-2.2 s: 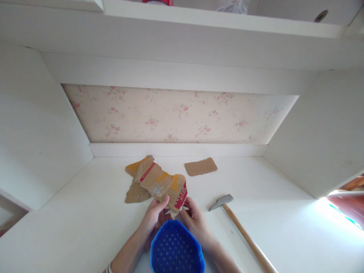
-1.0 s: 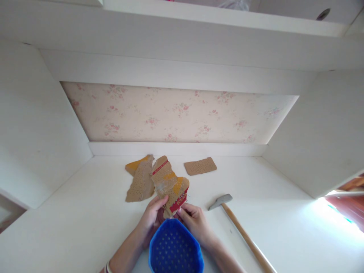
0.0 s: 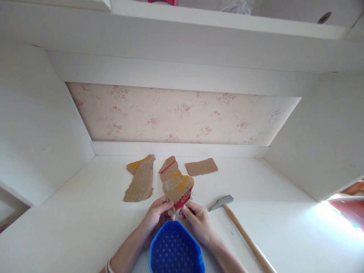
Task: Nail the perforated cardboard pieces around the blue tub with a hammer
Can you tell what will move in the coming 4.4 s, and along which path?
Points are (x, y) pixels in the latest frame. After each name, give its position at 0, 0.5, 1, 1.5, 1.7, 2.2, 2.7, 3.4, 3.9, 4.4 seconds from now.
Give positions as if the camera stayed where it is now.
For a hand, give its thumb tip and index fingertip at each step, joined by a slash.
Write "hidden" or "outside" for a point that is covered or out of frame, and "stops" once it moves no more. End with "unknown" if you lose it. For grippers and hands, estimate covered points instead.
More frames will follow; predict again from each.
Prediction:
perforated cardboard piece with red and yellow print: (175, 184) (178, 183) (178, 183) (177, 180) (171, 177) (174, 184) stops
left hand: (175, 201)/(175, 203) (175, 199)/(171, 191) (179, 204)/(177, 191) (179, 205)/(176, 190) (173, 200)/(170, 187) (173, 203)/(171, 195) (178, 208)/(175, 198) (179, 210)/(178, 199) (177, 203)/(175, 198) (180, 206)/(177, 198)
right hand: (181, 205)/(179, 217) (182, 204)/(180, 214) (181, 206)/(178, 216) (179, 205)/(177, 215) (184, 202)/(181, 208) (182, 205)/(180, 204) (180, 207)/(175, 209) (181, 206)/(176, 206) stops

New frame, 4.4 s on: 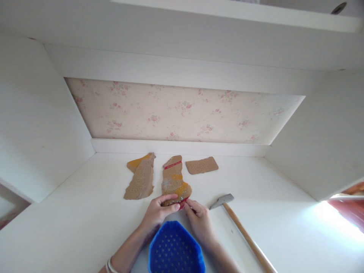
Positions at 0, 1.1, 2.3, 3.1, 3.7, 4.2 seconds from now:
perforated cardboard piece with red and yellow print: (175, 181) (177, 184) (183, 181) (186, 179) (184, 175) (180, 174)
left hand: (180, 205)/(178, 196) (177, 208)/(175, 195) (178, 205)/(172, 185) (176, 211)/(179, 201) (176, 209)/(181, 200) (173, 206)/(178, 197)
right hand: (183, 203)/(178, 205) (187, 201)/(181, 207) (181, 210)/(175, 206) (183, 215)/(176, 211) (182, 217)/(174, 208) (186, 215)/(175, 204)

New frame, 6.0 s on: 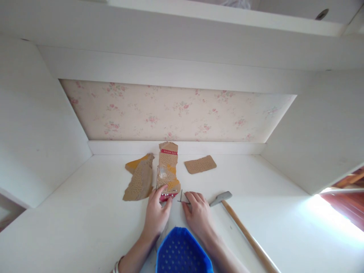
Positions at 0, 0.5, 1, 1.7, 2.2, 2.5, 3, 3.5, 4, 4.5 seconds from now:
perforated cardboard piece with red and yellow print: (168, 171) (168, 170) (176, 173) (179, 174) (182, 174) (173, 174) (161, 172) (163, 173) (163, 173) (174, 174)
bunch of metal nails: (185, 200) (185, 198) (189, 201) hidden hidden hidden (186, 200) (186, 201) (187, 201) (190, 207)
left hand: (169, 196)/(167, 185) (169, 195)/(167, 186) (171, 201)/(171, 189) (172, 203)/(174, 190) (172, 205)/(177, 191) (167, 202)/(171, 188) (164, 194)/(161, 184) (165, 195)/(163, 186) (165, 196)/(163, 186) (172, 200)/(166, 184)
right hand: (185, 201)/(180, 196) (188, 200)/(181, 199) (188, 201)/(182, 196) (182, 206)/(175, 200) (180, 213)/(173, 208) (185, 210)/(173, 203) (191, 205)/(184, 206) (186, 206)/(181, 203) (190, 204)/(183, 202) (187, 203)/(181, 197)

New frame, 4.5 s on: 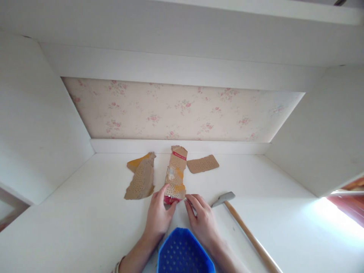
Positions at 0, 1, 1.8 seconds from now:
perforated cardboard piece with red and yellow print: (176, 174) (171, 170) (175, 166)
bunch of metal nails: (192, 207) (188, 198) (186, 198)
left hand: (173, 199)/(168, 184) (165, 194)/(166, 185) (164, 187)/(162, 184)

